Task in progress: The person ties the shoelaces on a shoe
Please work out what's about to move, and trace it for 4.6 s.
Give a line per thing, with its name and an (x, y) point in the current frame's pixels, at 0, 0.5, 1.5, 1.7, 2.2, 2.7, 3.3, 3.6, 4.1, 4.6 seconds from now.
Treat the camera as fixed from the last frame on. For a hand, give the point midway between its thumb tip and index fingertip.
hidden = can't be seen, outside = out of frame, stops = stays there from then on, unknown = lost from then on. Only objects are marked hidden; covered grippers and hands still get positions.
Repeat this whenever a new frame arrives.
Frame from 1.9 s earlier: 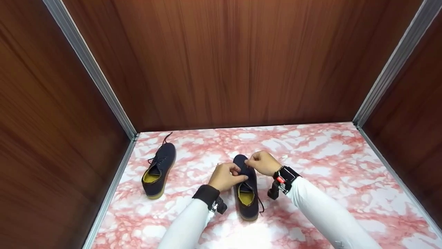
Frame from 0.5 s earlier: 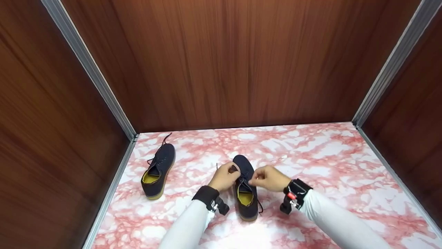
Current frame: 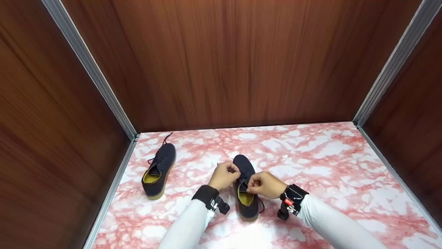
right hand: (252, 188) (254, 185) (251, 170) (252, 171) (254, 175) (250, 171) (246, 172) (247, 171) (250, 174) (251, 173)

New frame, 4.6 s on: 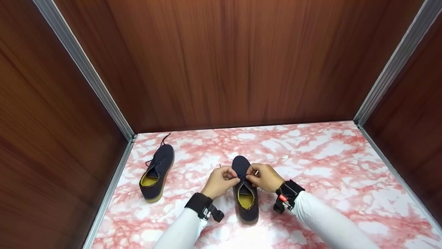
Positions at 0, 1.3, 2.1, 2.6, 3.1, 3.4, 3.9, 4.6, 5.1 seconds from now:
left hand: (241, 177) (241, 171) (244, 174) (244, 174) (241, 174) (241, 174) (241, 174) (239, 173) (231, 174)
right hand: (251, 175) (250, 177) (249, 176) (252, 176) (251, 185) (244, 186) (244, 186) (248, 183) (261, 172)

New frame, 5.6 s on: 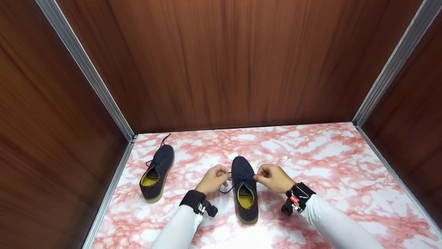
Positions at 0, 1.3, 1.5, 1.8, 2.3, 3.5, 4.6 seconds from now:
left hand: (233, 172) (239, 177) (239, 177) (238, 177) (238, 177) (232, 180) (235, 184)
right hand: (260, 176) (262, 173) (265, 173) (267, 172) (271, 171) (277, 172) (276, 179)

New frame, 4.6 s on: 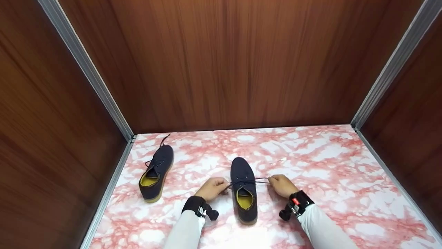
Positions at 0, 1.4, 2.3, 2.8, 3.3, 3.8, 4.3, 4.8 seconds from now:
navy lace-up shoe with yellow lining: (244, 190) (244, 191) (244, 191) (244, 190) (256, 167) (259, 155) stops
left hand: (234, 185) (227, 186) (241, 199) (246, 198) (256, 174) (258, 158) stops
right hand: (275, 180) (267, 185) (257, 198) (256, 197) (267, 175) (270, 161) stops

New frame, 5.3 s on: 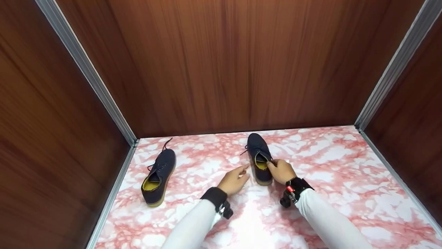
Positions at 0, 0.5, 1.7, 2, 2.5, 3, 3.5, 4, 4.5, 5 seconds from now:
navy lace-up shoe with yellow lining: (159, 178) (159, 178) (159, 178) (160, 178) (178, 174) (206, 179) (222, 182) (234, 192) (239, 199) (239, 200)
left hand: (252, 166) (228, 172) (152, 182) (151, 185) (169, 182) (197, 186) (214, 193) (229, 196) (236, 201) (235, 199)
right hand: (271, 161) (271, 159) (258, 177) (249, 181) (232, 182) (231, 173) (234, 173) (245, 182) (246, 190) (250, 190)

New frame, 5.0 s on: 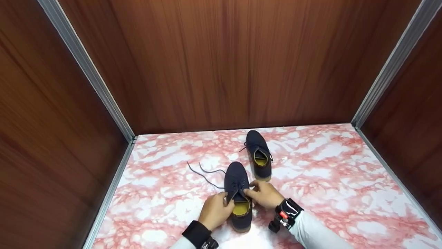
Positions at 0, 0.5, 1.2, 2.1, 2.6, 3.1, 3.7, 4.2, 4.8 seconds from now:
left hand: (234, 195) (235, 196) (235, 192) (221, 174) (216, 168) (215, 158) (228, 148) (243, 150) (243, 173)
right hand: (249, 186) (242, 180) (246, 169) (255, 164) (257, 162) (262, 159) (266, 153) (267, 150) (264, 146)

